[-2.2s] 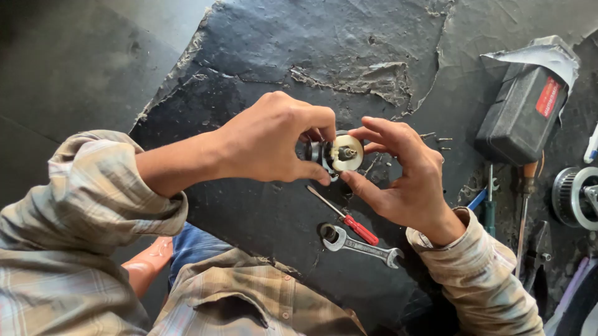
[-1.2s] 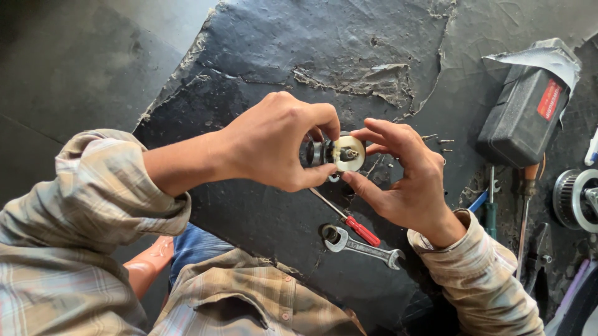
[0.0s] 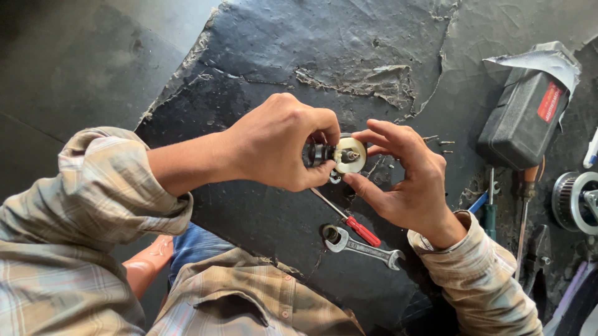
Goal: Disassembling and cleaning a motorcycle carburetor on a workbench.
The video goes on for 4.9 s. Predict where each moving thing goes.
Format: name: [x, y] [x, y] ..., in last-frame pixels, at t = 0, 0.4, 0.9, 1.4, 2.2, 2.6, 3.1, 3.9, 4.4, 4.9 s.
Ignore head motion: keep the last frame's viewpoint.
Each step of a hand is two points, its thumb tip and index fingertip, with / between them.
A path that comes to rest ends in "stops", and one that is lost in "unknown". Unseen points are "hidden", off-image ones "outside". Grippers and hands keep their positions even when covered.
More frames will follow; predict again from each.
metal carburetor body with cream float: [335, 157] [339, 154] [336, 155] [330, 159] [339, 156] [337, 155] [331, 153] [345, 149] [348, 145] [352, 146]
round metal float bowl: hidden hidden [465, 237] [465, 237] [466, 245] [470, 241] [468, 252] [461, 234] [441, 233] [438, 231]
left hand: [330, 164]/[328, 146] [320, 195]/[344, 114] [316, 193]/[334, 122] [318, 185]/[323, 138] [310, 175]/[348, 122] [318, 192]/[345, 102] [311, 192]/[334, 110] [331, 185]/[331, 135] [332, 179]/[334, 132] [327, 164]/[350, 117]
right hand: [344, 172]/[370, 117] [346, 180]/[374, 115] [478, 209]/[581, 160] [491, 245]/[524, 230] [440, 259]/[487, 219] [444, 250]/[501, 215] [439, 265]/[511, 227] [482, 273]/[491, 214] [468, 246]/[467, 232] [460, 258]/[458, 218]

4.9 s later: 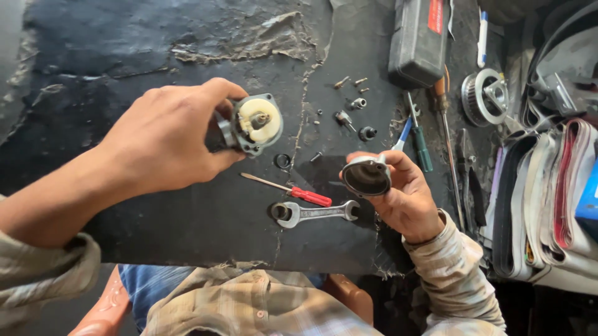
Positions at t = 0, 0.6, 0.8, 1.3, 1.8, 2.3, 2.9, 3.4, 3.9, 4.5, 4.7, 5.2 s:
metal carburetor body with cream float: [253, 125] [245, 134] [242, 136] [239, 137] [238, 136] [237, 131] [236, 127] [237, 131] [243, 133] [252, 130] [245, 137] [239, 141]
round metal float bowl: [366, 176] [273, 136] [268, 135] [254, 132] [248, 133] [249, 130] [249, 125] [257, 125] [263, 132] [269, 124] [263, 132] [256, 138]
left hand: [234, 154]/[239, 94] [225, 158]/[242, 112] [226, 162]/[246, 118] [227, 162]/[252, 118] [231, 161]/[252, 114] [233, 157]/[247, 107] [236, 159]/[247, 114] [239, 153]/[232, 130] [243, 162]/[249, 113] [241, 157]/[248, 116] [238, 167]/[246, 116] [231, 170]/[243, 121]
right hand: [391, 194]/[380, 157] [281, 162]/[276, 130] [282, 154]/[264, 126] [273, 154]/[239, 121] [274, 150]/[234, 115] [273, 147]/[236, 134] [280, 142]/[239, 115] [275, 153]/[242, 107] [275, 161]/[244, 113] [362, 150]/[358, 139] [391, 143]/[394, 135] [375, 138]/[382, 121]

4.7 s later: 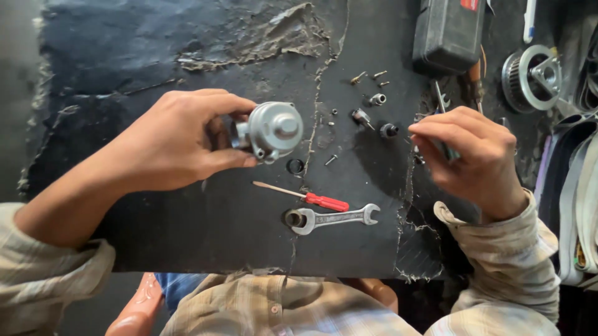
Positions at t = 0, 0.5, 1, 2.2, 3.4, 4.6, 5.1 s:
metal carburetor body with cream float: [260, 133] [254, 138] [247, 138] [244, 143] [265, 146] [259, 141] [263, 131]
round metal float bowl: [278, 128] [271, 134] [264, 134] [263, 138] [283, 133] [277, 128] [278, 124]
small silver screw: [331, 160] [331, 160] [331, 160] [331, 160] [272, 169] [274, 160] [261, 151]
left hand: [254, 164]/[261, 112] [247, 167]/[258, 117] [244, 170]/[255, 119] [254, 178]/[258, 116] [279, 176]/[252, 132] [272, 168]/[261, 100] [268, 160]/[272, 104]
right hand: [413, 134]/[417, 126] [397, 129]/[404, 110] [422, 132]/[425, 122] [383, 154]/[385, 146] [289, 172]/[271, 165] [289, 165]/[271, 162] [268, 187]/[249, 178]

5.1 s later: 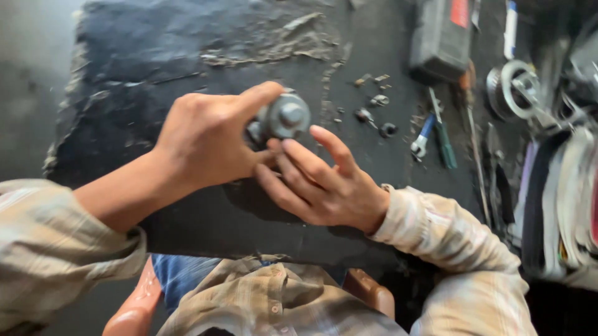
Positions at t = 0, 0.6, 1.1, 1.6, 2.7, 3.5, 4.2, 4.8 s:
metal carburetor body with cream float: [274, 121] [265, 132] [265, 130] [257, 137] [261, 139] [263, 140] [267, 135] [264, 133]
round metal float bowl: [289, 115] [278, 128] [273, 131] [265, 136] [274, 138] [277, 139] [276, 133] [270, 129]
small silver screw: [272, 142] [259, 147] [248, 140] hidden hidden hidden hidden hidden
small silver screw: hidden hidden hidden [414, 163] [298, 156] [296, 157] [299, 148] hidden
left hand: [278, 150]/[283, 95] [262, 158]/[286, 99] [251, 149]/[274, 100] [232, 147]/[270, 102] [262, 171]/[275, 113] [264, 167]/[275, 112] [268, 167]/[271, 109] [271, 167]/[294, 138]
right hand: [278, 176]/[261, 167] [437, 104]/[435, 91] [456, 126]/[449, 115] [423, 174]/[422, 162] [313, 159]/[305, 152] [304, 161]/[298, 158] [316, 160]/[321, 143] [316, 211]/[328, 201]

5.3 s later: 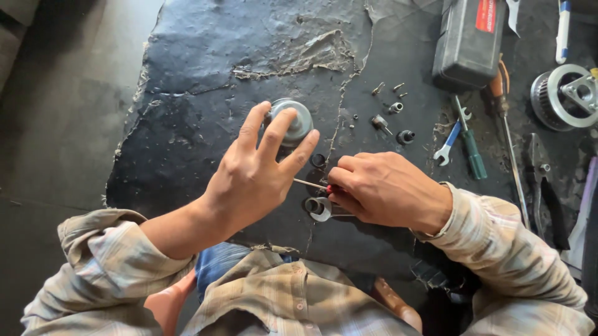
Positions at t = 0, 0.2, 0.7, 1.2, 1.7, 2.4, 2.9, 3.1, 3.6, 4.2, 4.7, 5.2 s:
metal carburetor body with cream float: [286, 124] [289, 126] [307, 128] [314, 117] [289, 147] [327, 160] [333, 212] [331, 214] [327, 211] [329, 215] [328, 215] [332, 221]
round metal float bowl: [292, 121] [294, 123] [313, 124] [306, 126] [297, 128] [334, 142] [334, 189] [333, 191] [327, 188] [328, 192] [326, 192] [329, 197]
small red-handled screwdriver: [330, 189] [331, 190] [346, 194] [437, 192] [408, 204] [392, 216] stops
tiny metal nut: [355, 117] [355, 117] [355, 117] [355, 117] [355, 117] [352, 150] [349, 178] [348, 190] [343, 194] hidden hidden hidden
left hand: [286, 160]/[315, 134] [287, 160]/[317, 136] [302, 152]/[322, 136] [298, 147]/[317, 138] [288, 156]/[292, 110] [314, 152]/[322, 123] [327, 198]/[350, 186] [328, 198]/[351, 192] [325, 195]/[348, 189] [330, 201]/[351, 193] [328, 202]/[349, 194] [332, 210]/[350, 200]
right hand: [333, 197]/[347, 188] [333, 198]/[349, 190] [350, 204]/[364, 199] [439, 208]/[451, 201] [417, 219]/[420, 209] [364, 144]/[353, 131] [356, 169]/[354, 161] [352, 190]/[345, 176] [345, 193]/[338, 181] [347, 196]/[343, 184] [347, 196]/[339, 184] [346, 193]/[335, 185]

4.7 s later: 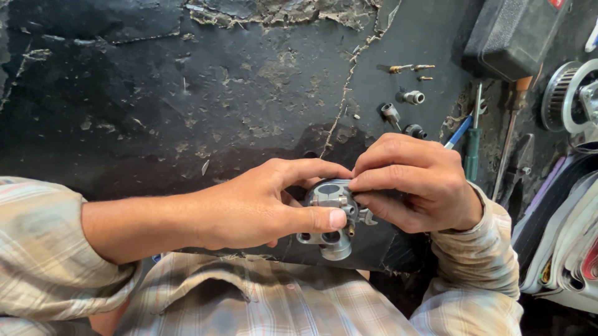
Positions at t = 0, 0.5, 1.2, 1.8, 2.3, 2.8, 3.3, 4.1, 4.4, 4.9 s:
metal carburetor body with cream float: [329, 219] [329, 222] [328, 224] [328, 225] [325, 227] [333, 206] [297, 138] [309, 127] [315, 139] [316, 145]
round metal float bowl: [332, 185] [331, 187] [329, 190] [330, 190] [328, 193] [343, 174] [310, 106] [318, 92] [315, 123] [311, 172]
tiny silver nut: [356, 117] [356, 117] [356, 117] [356, 117] [356, 117] hidden hidden [332, 166] [346, 162] [394, 138]
left hand: [341, 217]/[354, 184] [340, 223]/[352, 188] [337, 229]/[349, 193] [339, 232]/[354, 191] [340, 235]/[351, 193] [338, 222]/[352, 170] [303, 119]/[293, 95] [315, 126]/[292, 79] [315, 121]/[295, 112] [301, 115]/[296, 125]
right hand: [357, 194]/[354, 181] [357, 192]/[349, 183] [365, 200]/[347, 186] [365, 201]/[354, 189] [356, 207]/[350, 198] [372, 131]/[365, 107] [335, 199]/[341, 200] [336, 168]/[345, 156] [346, 166]/[352, 152] [404, 142]/[398, 134]

